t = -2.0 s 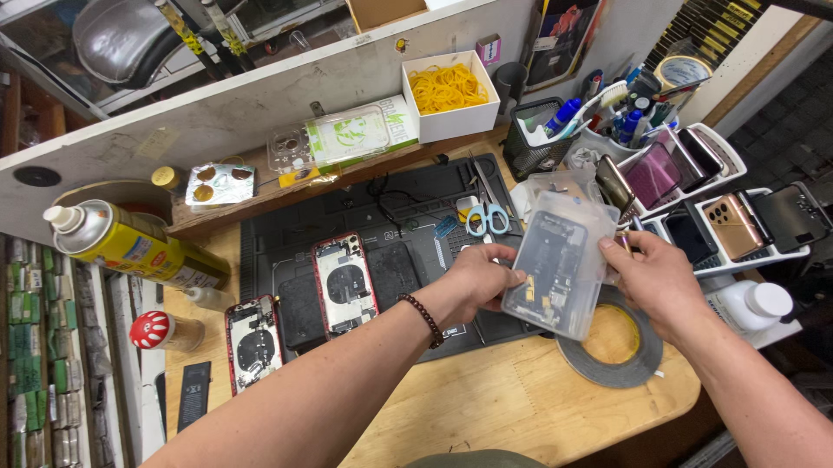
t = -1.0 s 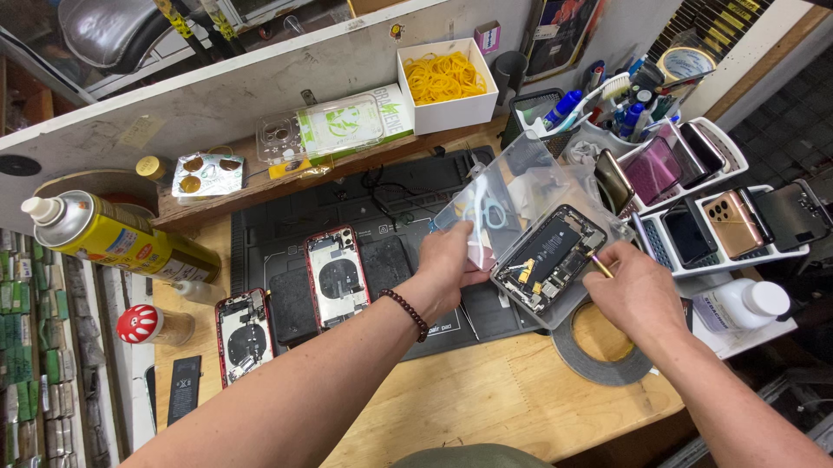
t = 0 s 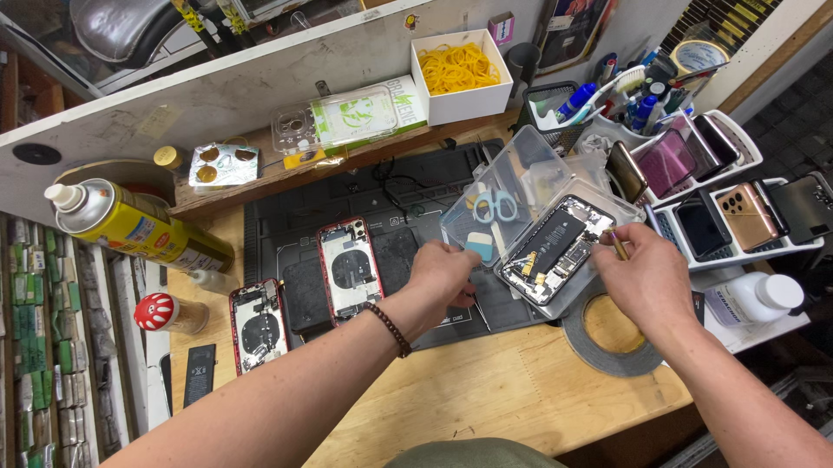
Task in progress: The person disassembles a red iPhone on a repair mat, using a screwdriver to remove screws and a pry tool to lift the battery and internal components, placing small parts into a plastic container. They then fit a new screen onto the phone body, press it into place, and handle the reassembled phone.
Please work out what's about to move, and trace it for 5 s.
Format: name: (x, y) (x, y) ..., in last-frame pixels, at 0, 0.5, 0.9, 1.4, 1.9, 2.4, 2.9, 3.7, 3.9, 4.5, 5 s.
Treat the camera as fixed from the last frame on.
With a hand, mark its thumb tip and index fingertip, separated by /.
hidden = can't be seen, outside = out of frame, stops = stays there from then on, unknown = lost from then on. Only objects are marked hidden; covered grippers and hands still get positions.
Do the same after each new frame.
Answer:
gold screwdriver with purple cap: (618, 246) (539, 253) (554, 246) (570, 234) (543, 236) (539, 253) (548, 247) (550, 250) (549, 251) (537, 231) (507, 231)
small flex cable with gold tabs: (526, 265) (534, 268) (541, 270) (552, 267) (522, 264) (494, 261) (489, 258) (490, 257) (489, 260) (493, 253) (473, 241)
left hand: (478, 258)/(469, 263) (506, 283)/(504, 279) (507, 281)/(507, 273) (509, 272)/(512, 264) (515, 270)/(513, 266) (487, 269)/(487, 267) (484, 271)/(485, 266) (485, 270)/(487, 266) (485, 274)/(487, 269) (490, 267)/(490, 265) (473, 254)/(469, 246)
right hand: (593, 251)/(606, 244) (534, 268)/(536, 248) (544, 265)/(552, 252) (555, 259)/(559, 252) (532, 251)/(533, 252) (540, 260)/(534, 249) (547, 261)/(551, 250) (546, 259)/(555, 257) (544, 261)/(551, 257) (524, 245)/(527, 256) (491, 248)/(488, 243)

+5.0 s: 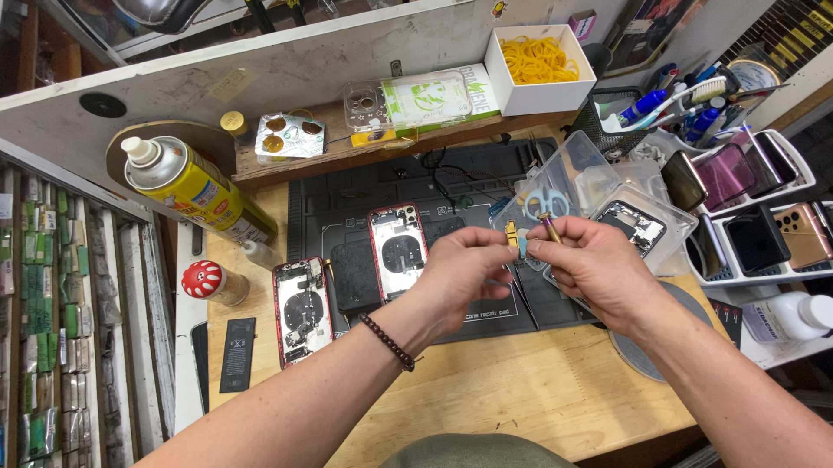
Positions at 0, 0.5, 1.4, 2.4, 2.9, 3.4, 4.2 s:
small flex cable with gold tabs: (514, 238) (517, 239) (529, 237) (526, 263) stops
left hand: (514, 251)/(508, 243) (501, 233)/(501, 231) (504, 241)/(508, 222) (513, 257)/(509, 264) stops

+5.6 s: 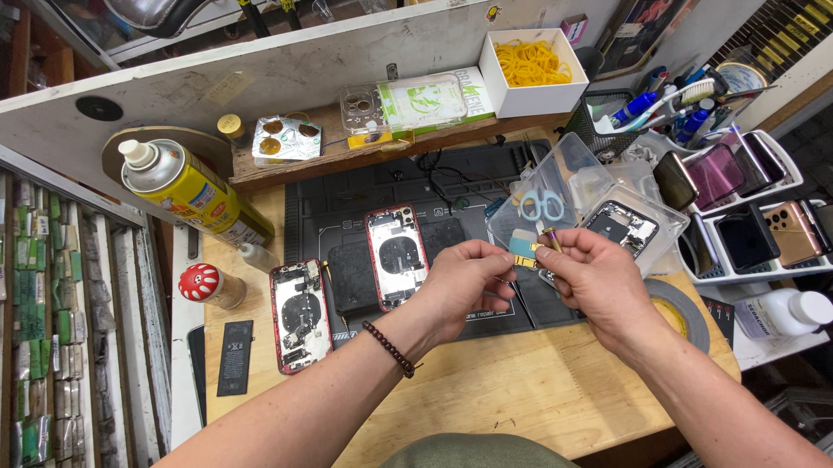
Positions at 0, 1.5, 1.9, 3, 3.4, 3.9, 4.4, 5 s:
clear plastic box with phone parts: (596, 218) (596, 218) (596, 218) (629, 247) (634, 249) (627, 238) (610, 224) (619, 220)
gold screwdriver with purple cap: (554, 242) (631, 236) (590, 248) hidden hidden hidden (662, 226) (593, 216)
small flex cable with gold tabs: (527, 260) (605, 248) (575, 267) (572, 251) (586, 261) (581, 249) (584, 251) (590, 249)
left hand: (510, 257)/(508, 263) (501, 277)/(494, 286) (504, 274)/(498, 284) (589, 266)/(584, 274) (601, 275)/(603, 280) (596, 263)/(604, 273) (577, 272)/(563, 278) (432, 271)/(432, 272)
right hand: (542, 251)/(540, 247) (618, 246)/(624, 234) (578, 260)/(585, 249) (644, 270)/(636, 268) (674, 257)/(664, 264) (667, 230)/(646, 247) (633, 234)/(654, 226) (578, 222)/(573, 229)

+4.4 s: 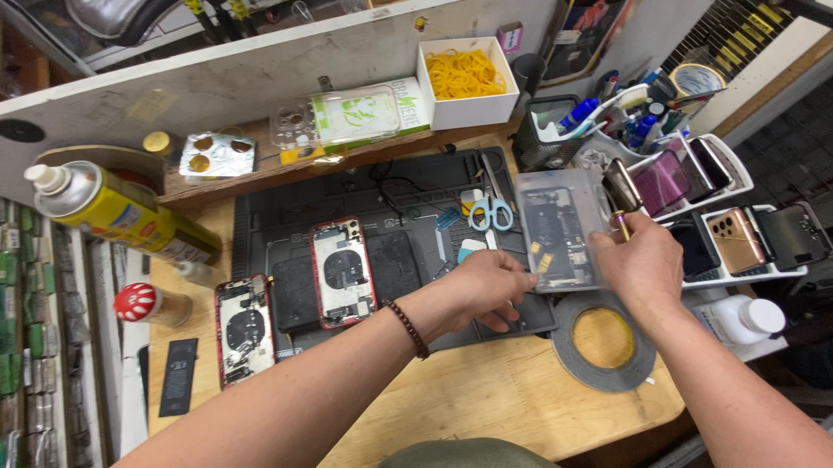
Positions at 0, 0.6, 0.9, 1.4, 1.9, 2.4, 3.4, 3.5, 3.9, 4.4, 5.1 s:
gold screwdriver with purple cap: (623, 229) (551, 221) (479, 236) (434, 258) (443, 260) (446, 263) (448, 258) (433, 252) (400, 255) (399, 282) (500, 229)
left hand: (536, 279)/(524, 283) (391, 280)/(393, 281) (336, 273)/(340, 277) (367, 272)/(369, 268) (381, 278)/(383, 267) (380, 282)/(374, 272) (362, 262)/(371, 252) (363, 263)/(372, 255) (379, 269)/(385, 264) (384, 287)/(392, 279) (350, 272)/(350, 266)
right hand: (595, 237)/(617, 228) (536, 227)/(533, 234) (464, 244)/(457, 252) (422, 268)/(420, 281) (428, 271)/(427, 278) (426, 280)/(428, 279) (425, 271)/(435, 269) (407, 265)/(415, 258) (383, 270)/(392, 269) (396, 289)/(404, 284) (486, 238)/(489, 244)

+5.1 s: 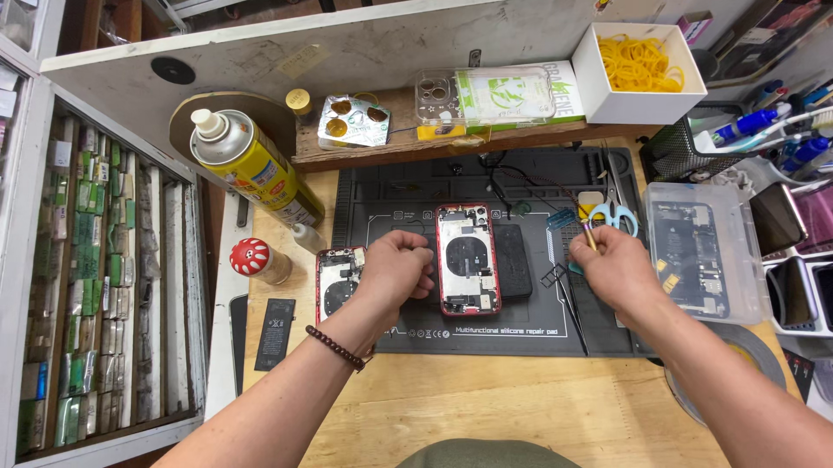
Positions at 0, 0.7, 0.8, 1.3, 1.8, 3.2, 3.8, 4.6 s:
gold screwdriver with purple cap: (590, 235) (554, 202) (549, 202) (521, 242) (505, 232) (521, 248) stops
red iPhone housing with camera lenses: (467, 259) (467, 259) (467, 259) (467, 259) (464, 263) (451, 291) stops
left hand: (430, 255)/(428, 248) (442, 266)/(431, 259) (444, 265)/(432, 258) (439, 267)/(428, 258) (446, 247)/(431, 239) (465, 222)/(461, 205) (469, 221)/(465, 197) (469, 214)/(467, 199)
right hand: (573, 242)/(572, 249) (549, 218)/(551, 207) (544, 218)/(548, 207) (509, 249)/(512, 248) (486, 242)/(486, 248) (499, 264)/(502, 265) (503, 258)/(507, 263) (505, 261)/(509, 262)

